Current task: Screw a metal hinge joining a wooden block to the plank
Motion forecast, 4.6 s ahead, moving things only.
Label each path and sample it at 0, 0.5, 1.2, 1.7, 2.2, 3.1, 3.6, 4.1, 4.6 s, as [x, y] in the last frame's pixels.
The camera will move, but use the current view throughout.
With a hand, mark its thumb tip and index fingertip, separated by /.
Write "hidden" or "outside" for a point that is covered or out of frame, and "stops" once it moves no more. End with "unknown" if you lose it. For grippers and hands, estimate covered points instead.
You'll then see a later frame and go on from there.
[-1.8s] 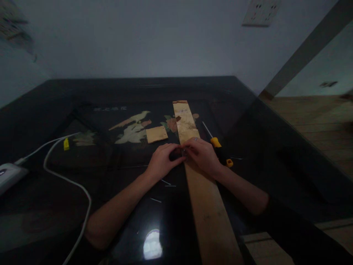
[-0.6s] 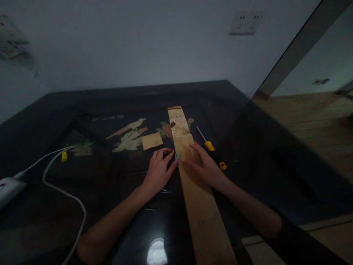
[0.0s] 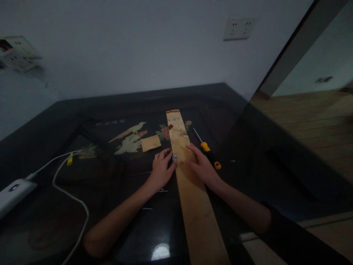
yellow and black screwdriver: [206, 149] [206, 149] [205, 148] [206, 143] [195, 117] [188, 128] [184, 132] [177, 126] [180, 129]
left hand: [175, 161]/[177, 152] [176, 155]/[176, 148] [174, 157]/[175, 149] [174, 159]/[174, 150] [176, 159]/[174, 150] [177, 159]/[171, 145] stops
right hand: [187, 161]/[185, 147] [187, 159]/[186, 146] [206, 159]/[206, 144] [208, 151]/[206, 136] [200, 96]/[208, 91] [189, 113]/[193, 104] [180, 121]/[187, 110] [171, 110]/[172, 105] [176, 112]/[171, 104]

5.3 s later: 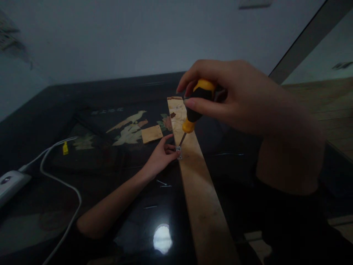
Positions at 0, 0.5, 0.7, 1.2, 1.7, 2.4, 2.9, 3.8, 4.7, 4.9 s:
right hand: [183, 104]/[180, 95] [195, 103]/[182, 85] [185, 99]/[189, 94] [197, 99]/[186, 91] [195, 99]/[187, 84] [195, 99]/[188, 92] [198, 103]/[187, 93] [183, 91]/[195, 89] [199, 103]/[191, 93] [190, 87]/[199, 91]

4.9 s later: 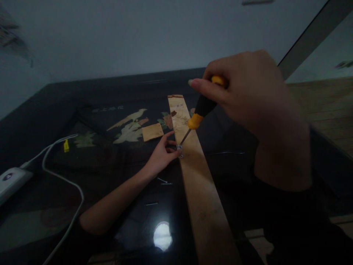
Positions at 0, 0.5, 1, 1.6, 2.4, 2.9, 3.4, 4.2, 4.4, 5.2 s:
yellow and black screwdriver: [197, 116] [197, 116] [199, 116] [201, 115] [191, 116] [190, 116] [190, 117] [186, 116] [188, 112] [194, 100]
right hand: [191, 83]/[201, 88] [203, 96]/[198, 92] [208, 107]/[200, 91] [196, 86]/[208, 88] [185, 93]/[184, 80] [177, 87]/[183, 86] [179, 93]/[181, 88] [181, 110]/[171, 84] [181, 104]/[174, 75] [187, 89]/[193, 50]

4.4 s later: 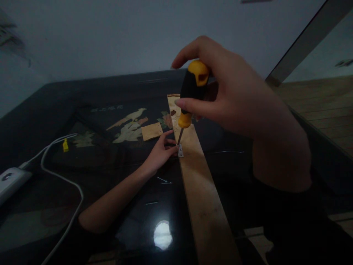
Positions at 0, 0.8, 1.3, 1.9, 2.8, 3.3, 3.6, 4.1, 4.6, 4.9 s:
yellow and black screwdriver: [186, 112] [193, 99] [193, 99] [197, 97] [196, 100] [218, 103] [233, 107] [218, 103] stops
thin silver screw: [152, 202] [152, 202] [152, 202] [152, 202] [140, 226] [166, 197] [187, 164] [182, 154] stops
left hand: [180, 146]/[174, 132] [180, 148]/[172, 133] [181, 150]/[173, 132] [175, 146]/[171, 130] [146, 209]/[147, 208] [171, 164]/[167, 162] [181, 151]/[181, 149] [179, 149]/[174, 143] [179, 153]/[179, 151] [180, 154]/[180, 153]
right hand: [179, 104]/[173, 75] [185, 88]/[191, 49] [186, 87]/[190, 49] [190, 85]/[195, 41] [192, 81]/[207, 49] [216, 88]/[242, 60] [235, 95]/[258, 70] [218, 89]/[237, 67] [224, 84]/[240, 63] [224, 84]/[239, 62]

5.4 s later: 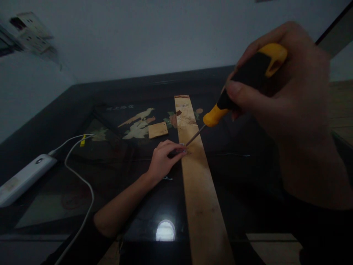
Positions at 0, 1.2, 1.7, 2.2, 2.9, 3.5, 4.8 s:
left hand: [186, 153]/[186, 149] [188, 152]/[187, 149] [188, 152]/[188, 149] [188, 152]/[188, 148] [187, 151]/[187, 147] [186, 152]/[188, 147] [183, 152]/[179, 140]

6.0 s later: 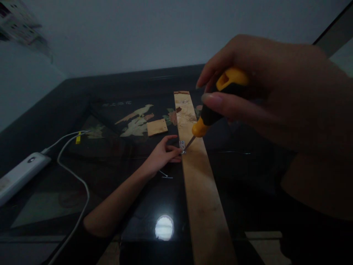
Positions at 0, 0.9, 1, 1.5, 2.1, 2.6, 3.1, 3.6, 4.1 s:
right hand: [206, 99]/[201, 86] [203, 94]/[203, 90] [191, 92]/[203, 84] [215, 90]/[200, 90] [217, 87]/[198, 84] [213, 97]/[198, 85] [215, 105]/[201, 92] [206, 106]/[197, 86] [183, 103]/[198, 78]

